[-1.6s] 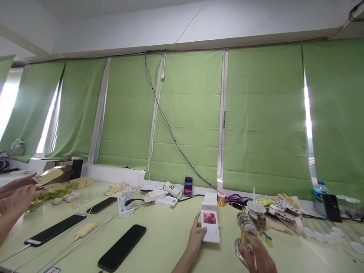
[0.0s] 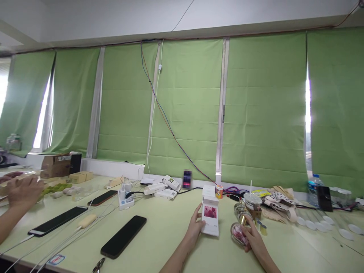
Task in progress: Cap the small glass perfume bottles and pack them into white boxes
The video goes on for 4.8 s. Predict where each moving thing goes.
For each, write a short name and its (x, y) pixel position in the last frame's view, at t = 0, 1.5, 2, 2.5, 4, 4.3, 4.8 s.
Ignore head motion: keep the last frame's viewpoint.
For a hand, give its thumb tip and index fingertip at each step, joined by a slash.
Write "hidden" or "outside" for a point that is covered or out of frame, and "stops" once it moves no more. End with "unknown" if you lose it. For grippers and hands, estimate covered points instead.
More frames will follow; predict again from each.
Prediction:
white box with pink flower picture: (210, 218) (210, 214) (210, 214) (211, 214) (217, 226) stops
glass perfume bottle with pink contents and gold cap: (239, 233) (240, 235) (240, 235) (239, 235) (234, 224) (230, 227) (228, 228)
left hand: (205, 223)/(201, 205) (207, 219)/(200, 201) (206, 219)/(200, 201) (206, 220)/(200, 202) (208, 233)/(217, 218) (209, 233)/(218, 218) (211, 234)/(218, 224)
right hand: (241, 223)/(243, 215) (242, 224)/(242, 217) (242, 224)/(242, 217) (241, 225)/(242, 217) (241, 227)/(242, 219) (237, 232)/(234, 226) (232, 234)/(227, 230)

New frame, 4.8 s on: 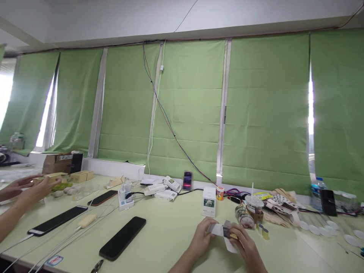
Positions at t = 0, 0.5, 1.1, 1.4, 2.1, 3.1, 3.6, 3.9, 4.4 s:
left hand: (212, 237)/(219, 226) (216, 232)/(216, 220) (219, 235)/(213, 217) (215, 235)/(212, 217) (216, 234)/(211, 220) (215, 225)/(215, 218) (215, 224)/(219, 220) (214, 223)/(210, 214) (217, 226)/(212, 222)
right hand: (234, 238)/(229, 233) (232, 238)/(225, 225) (240, 229)/(239, 224) (236, 232)/(235, 223) (236, 222)/(229, 214) (231, 225)/(225, 226) (233, 223)/(235, 217) (233, 223)/(236, 220) (233, 226)/(228, 220)

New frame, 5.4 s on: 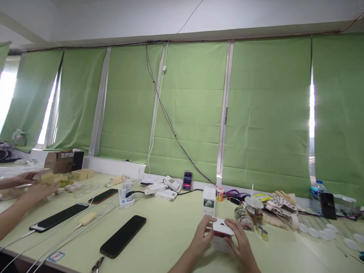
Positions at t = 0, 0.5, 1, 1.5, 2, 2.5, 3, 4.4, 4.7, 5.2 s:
left hand: (215, 228)/(217, 223) (217, 233)/(217, 234) (221, 238)/(218, 234) (217, 238)/(219, 236) (220, 243)/(220, 240) (220, 244)/(220, 240) (215, 243)/(220, 240) (217, 240)/(223, 232) (215, 234)/(223, 227) (215, 237)/(210, 213)
right hand: (226, 237)/(224, 223) (232, 233)/(228, 223) (234, 233)/(229, 225) (235, 235)/(229, 223) (233, 237)/(227, 224) (232, 235)/(227, 230) (231, 235)/(226, 231) (235, 227)/(232, 225) (236, 227)/(231, 222) (228, 228)/(224, 217)

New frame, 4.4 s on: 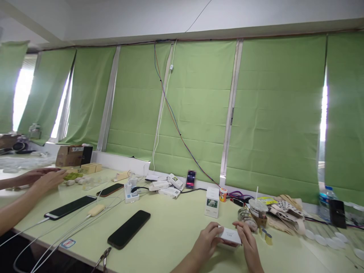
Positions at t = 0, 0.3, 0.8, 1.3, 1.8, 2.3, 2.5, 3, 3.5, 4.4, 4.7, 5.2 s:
white box with pink flower picture: (229, 239) (229, 236) (222, 231) (221, 232) (223, 231) (213, 222) (212, 220) (212, 209) (211, 208) (215, 202) stops
white box with yellow flower picture: (170, 192) (170, 192) (170, 192) (170, 192) (170, 192) (170, 192) (170, 192) (170, 192) (170, 192) (186, 192) (203, 225) (209, 220)
left hand: (220, 239)/(226, 231) (218, 233)/(226, 226) (218, 236)/(213, 212) (216, 232)/(211, 215) (219, 234)/(213, 216) (208, 229)/(208, 216) (207, 226)/(207, 215) (207, 218)/(202, 203) (206, 212)/(203, 206) (187, 203)/(184, 191) (200, 218)/(194, 202) (205, 219)/(193, 204)
right hand: (238, 227)/(235, 225) (239, 228)/(234, 222) (231, 228)/(227, 217) (218, 249)/(227, 216) (219, 242)/(229, 218) (224, 245)/(219, 222) (222, 246)/(216, 234) (215, 235)/(214, 223) (214, 236)/(214, 227) (216, 237)/(214, 227) (215, 230)/(214, 220) (216, 229)/(213, 220)

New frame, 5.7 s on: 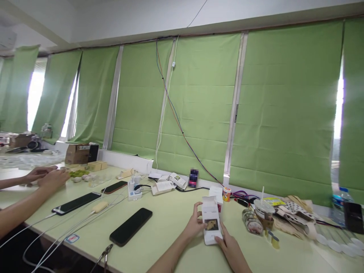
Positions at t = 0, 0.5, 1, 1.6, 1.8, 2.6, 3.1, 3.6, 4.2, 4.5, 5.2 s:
white box with yellow flower picture: (212, 224) (212, 216) (213, 222) (220, 230) (218, 230) (219, 218) (220, 221) (219, 236) (218, 239) (220, 241) (216, 246)
left hand: (209, 223)/(202, 205) (208, 214)/(196, 198) (210, 218)/(202, 197) (215, 228)/(213, 208) (212, 225)/(213, 206) (210, 223)/(216, 211) (212, 227)/(216, 212) (213, 223)/(211, 207) (213, 225)/(212, 210) (215, 228)/(213, 212) (213, 224)/(213, 219)
right hand: (219, 234)/(218, 221) (222, 226)/(224, 216) (222, 227)/(221, 218) (231, 226)/(228, 216) (230, 225)/(227, 216) (232, 225)/(234, 212) (229, 228)/(227, 215) (230, 224)/(229, 213) (227, 225)/(228, 217) (229, 224)/(228, 218) (231, 223)/(228, 224)

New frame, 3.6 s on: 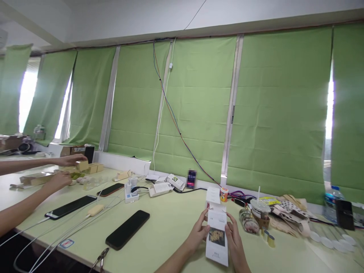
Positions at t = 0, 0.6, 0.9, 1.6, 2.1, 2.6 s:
white box with yellow flower picture: (217, 237) (215, 240) (217, 242) (213, 247) (212, 250) (211, 250)
left hand: (210, 224)/(208, 208) (210, 226)/(209, 211) (212, 229)/(210, 213) (211, 225)/(210, 220) (211, 228)/(212, 221) (210, 226)/(210, 215)
right hand: (227, 225)/(226, 214) (224, 226)/(225, 218) (226, 225)/(225, 219) (228, 224)/(226, 225) (225, 224)/(218, 221) (221, 228)/(216, 227)

